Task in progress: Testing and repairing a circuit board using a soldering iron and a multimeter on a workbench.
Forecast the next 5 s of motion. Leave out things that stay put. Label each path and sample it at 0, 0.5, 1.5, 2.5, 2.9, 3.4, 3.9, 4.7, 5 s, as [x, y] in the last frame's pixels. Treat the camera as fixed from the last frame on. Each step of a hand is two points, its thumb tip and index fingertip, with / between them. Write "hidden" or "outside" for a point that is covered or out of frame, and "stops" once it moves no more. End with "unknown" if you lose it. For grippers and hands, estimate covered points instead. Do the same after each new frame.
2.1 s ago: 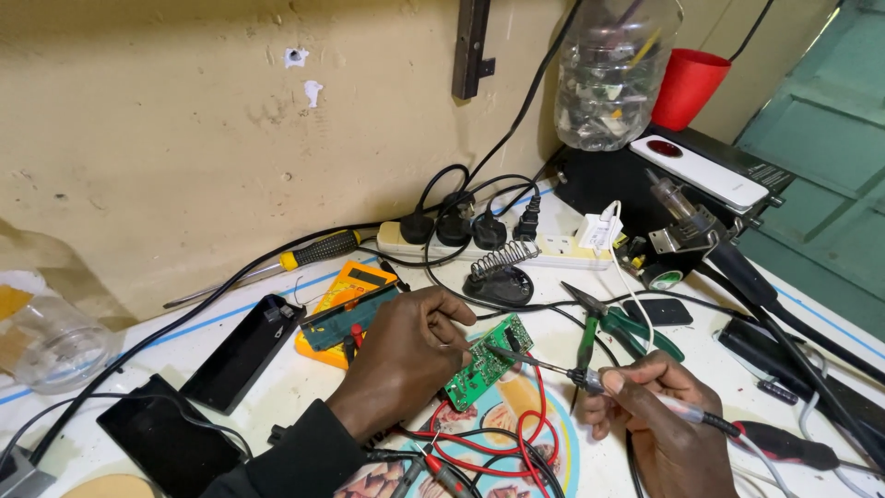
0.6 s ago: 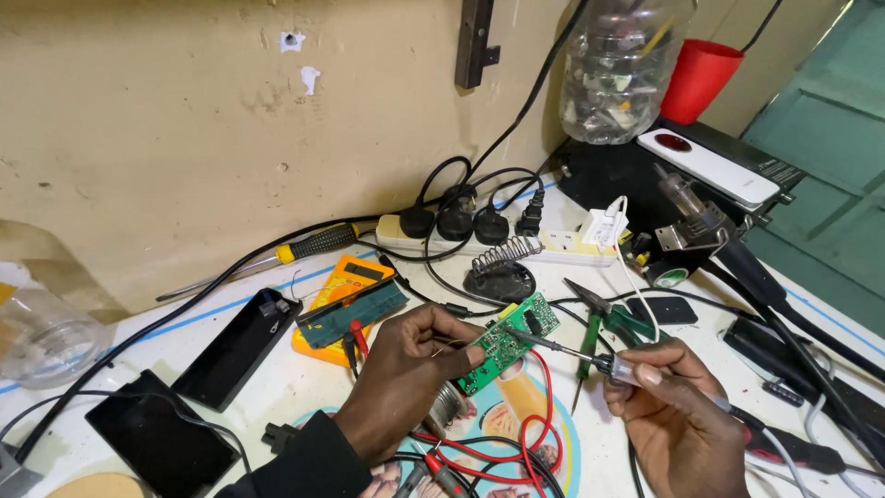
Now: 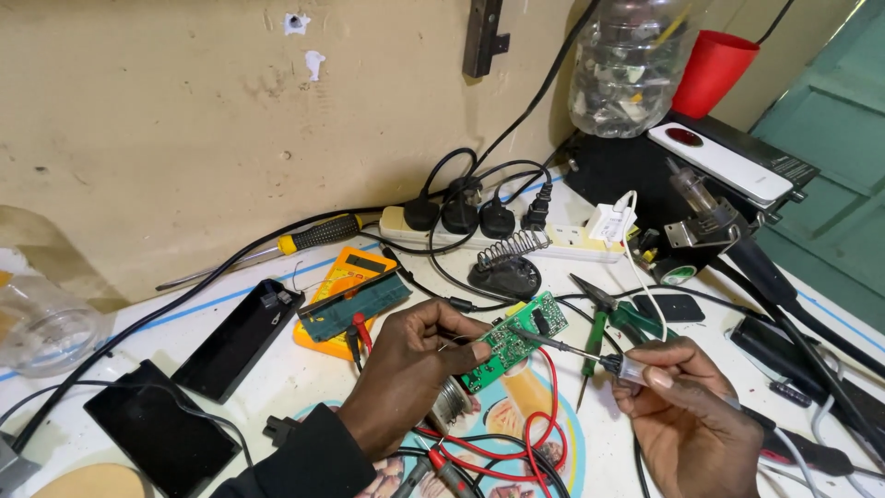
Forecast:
green circuit board with yellow transformer: [510, 340] [509, 339] [506, 334] [507, 331] [507, 331] [507, 331] [509, 332] [506, 328] [500, 320]
soldering iron with translucent handle: [643, 375] [647, 371] [634, 371] [635, 371] [635, 372] [639, 373] [639, 373] [641, 355] [681, 288]
left hand: [487, 346]/[483, 336] [486, 343]/[480, 334] [484, 342]/[475, 335] [482, 340]/[473, 335] [483, 341]/[475, 335] [485, 340]/[475, 336] [485, 340]/[476, 335] [481, 333]/[473, 327] [475, 328]/[461, 323]
right hand: [656, 376]/[646, 363] [660, 373]/[645, 359] [637, 366]/[632, 363] [646, 364]/[628, 359] [643, 364]/[627, 360] [644, 366]/[632, 361] [647, 366]/[640, 360] [660, 359]/[644, 356] [712, 297]/[683, 269]

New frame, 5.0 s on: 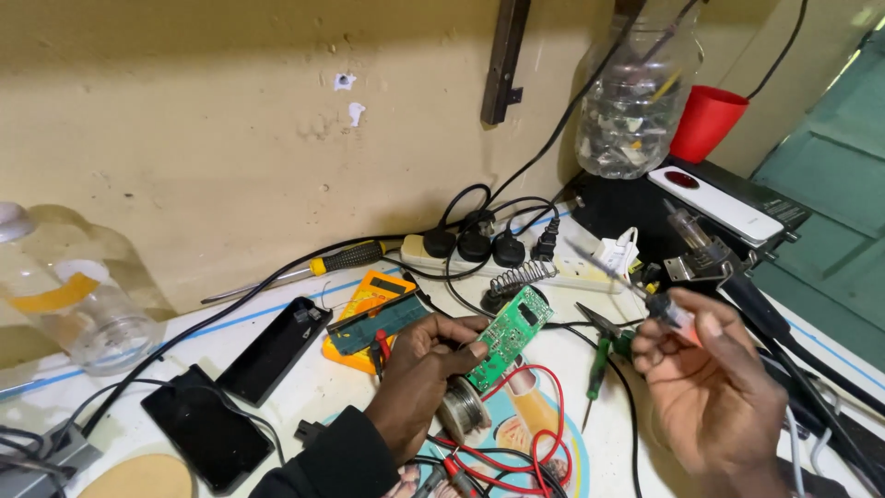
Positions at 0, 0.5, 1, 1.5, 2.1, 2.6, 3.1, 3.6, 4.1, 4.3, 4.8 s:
green circuit board with yellow transformer: [507, 339] [520, 330] [533, 335] [532, 337] [497, 349] [490, 362] [488, 366] [498, 378] [509, 387] stops
soldering iron with translucent handle: [671, 314] [609, 328] [619, 331] [619, 331] [610, 335] [590, 362] [585, 364] [596, 363] [610, 365] [607, 363] [599, 361]
spool of solder wire: [463, 411] [460, 381] hidden hidden [469, 429] [473, 431] [472, 433] [473, 431] [476, 434] stops
left hand: [484, 346]/[472, 341] [494, 358]/[501, 365] [506, 367]/[516, 369] [515, 365]/[517, 370] [496, 375]/[478, 318] [504, 381]/[472, 351] [504, 384]/[471, 354] [479, 408]/[470, 377] [483, 411]/[494, 364] [482, 406]/[496, 365] [487, 403]/[492, 355]
right hand: [698, 322]/[673, 297] [557, 329]/[579, 287] [566, 343]/[591, 293] [566, 343]/[590, 296] [549, 377]/[573, 308] [542, 378]/[558, 321] [557, 382]/[551, 324] [539, 397]/[558, 328] [548, 402]/[571, 330] [549, 401]/[567, 329] [546, 403]/[562, 329]

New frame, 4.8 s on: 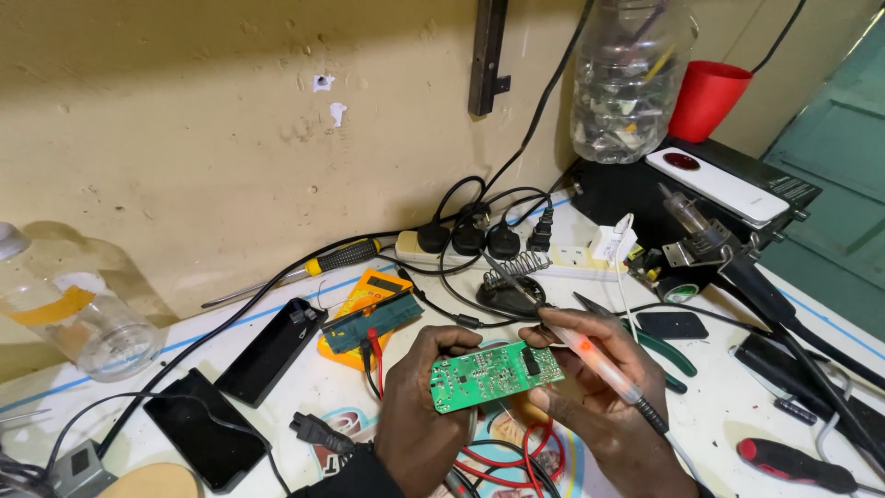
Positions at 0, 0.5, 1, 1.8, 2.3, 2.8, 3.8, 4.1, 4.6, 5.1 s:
green circuit board with yellow transformer: [495, 375] [536, 324] [594, 353] [591, 402] [542, 387] [518, 371] [510, 361] [512, 358] [509, 363] [503, 356]
soldering iron with translucent handle: [582, 346] [628, 322] [688, 311] [651, 335] [717, 299] [632, 266] [639, 279] stops
spool of solder wire: [472, 425] [464, 426] [433, 423] [407, 394] stops
left hand: [476, 391]/[479, 344] [476, 371]/[467, 325] [442, 346]/[452, 366] [590, 428]/[552, 347] [537, 374]/[536, 369] [523, 359]/[519, 349] [533, 379]/[512, 332] [528, 386]/[508, 328] [501, 339]/[515, 304] [527, 362]/[511, 310]
right hand: [531, 390]/[548, 315] [583, 327]/[590, 295] [639, 311]/[649, 284] [603, 335]/[613, 307] [695, 278]/[669, 268] [564, 307]/[566, 298] [541, 301]/[546, 318] [564, 319]/[561, 324] [568, 321]/[566, 315] [565, 324]/[553, 305]

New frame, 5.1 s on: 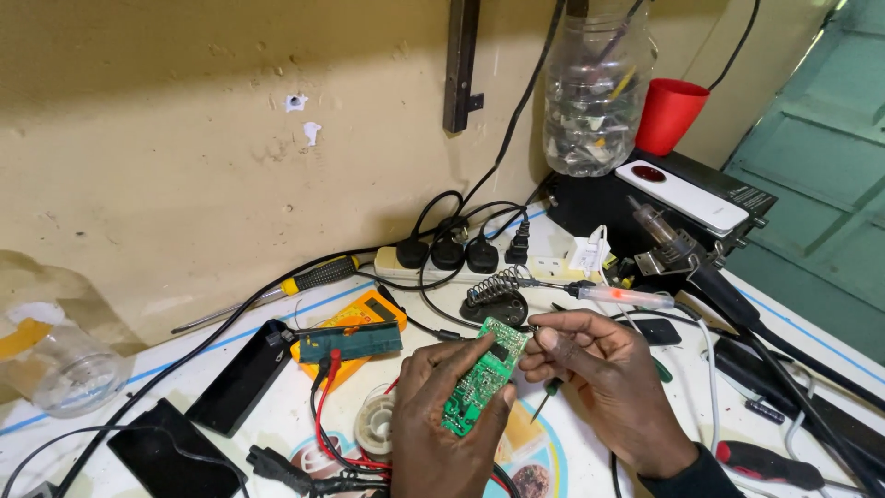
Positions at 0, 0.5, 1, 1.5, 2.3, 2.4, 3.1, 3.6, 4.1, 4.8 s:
green circuit board with yellow transformer: [483, 378] [482, 380] [491, 371] [507, 371] [503, 379] [499, 378] [497, 374] [489, 383] [490, 382] [501, 381]
small black electronic component: [528, 329] [539, 330] [559, 333] [574, 343] [531, 347] [523, 344] [509, 348] [518, 342] [516, 341] hidden
left hand: [507, 383]/[489, 330] [508, 386]/[490, 334] [501, 379]/[490, 334] [510, 384]/[497, 350] [488, 366]/[496, 339] [487, 367]/[495, 339] [490, 369]/[497, 335] [472, 360]/[485, 336] [477, 364]/[491, 335] [491, 373]/[504, 335]
right hand: [544, 341]/[531, 321] [556, 343]/[540, 316] [568, 353]/[557, 320] [596, 358]/[575, 324] [544, 351]/[539, 331] [533, 354]/[534, 330] [515, 359]/[516, 345] [534, 344]/[527, 338] [525, 356]/[523, 334] [520, 359]/[522, 346]

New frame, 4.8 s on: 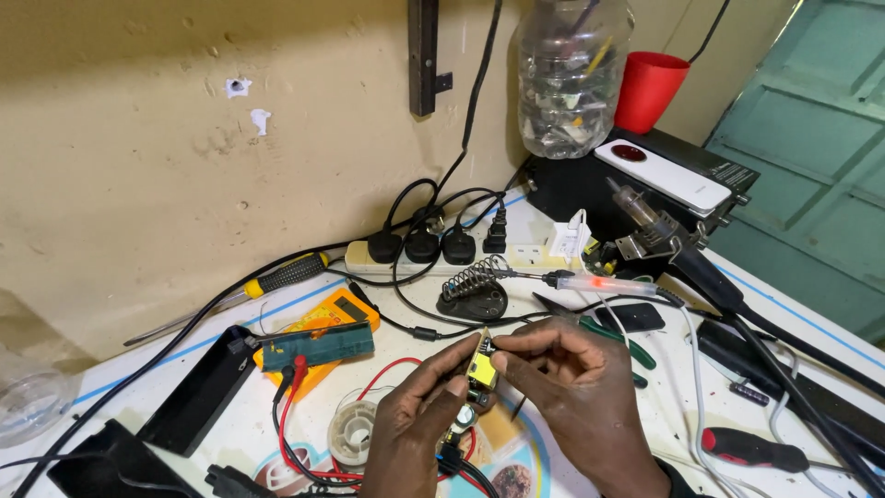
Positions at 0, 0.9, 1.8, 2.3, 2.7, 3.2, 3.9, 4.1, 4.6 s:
green circuit board with yellow transformer: [476, 383] [472, 374] [457, 363] [467, 371] stops
left hand: [463, 376]/[478, 333] [458, 377]/[475, 330] [447, 415]/[476, 350] [462, 406]/[459, 347] [450, 366]/[474, 333] [453, 366]/[470, 330] [458, 371]/[476, 334] stops
right hand: [494, 359]/[497, 345] [490, 366]/[494, 347] [490, 375]/[489, 374] [495, 370]/[490, 372] [497, 370]/[488, 346] [497, 364]/[491, 338] [490, 364]/[485, 349] stops

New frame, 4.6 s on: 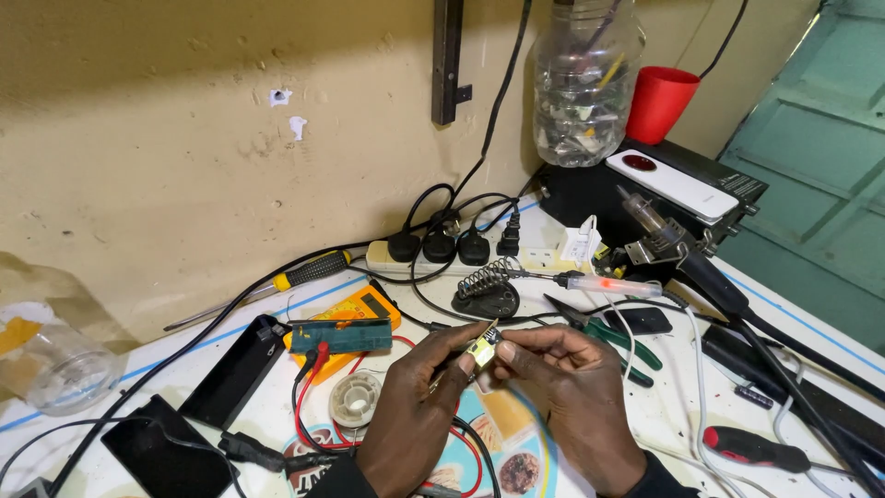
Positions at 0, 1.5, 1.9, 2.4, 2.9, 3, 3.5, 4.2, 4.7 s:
right hand: [503, 350]/[502, 337] [498, 352]/[500, 340] [499, 354]/[501, 343] [500, 349]/[504, 340] [498, 351]/[504, 343] [498, 353]/[503, 344] [496, 356]/[499, 346] [492, 356]/[498, 351] [487, 365]/[497, 353]

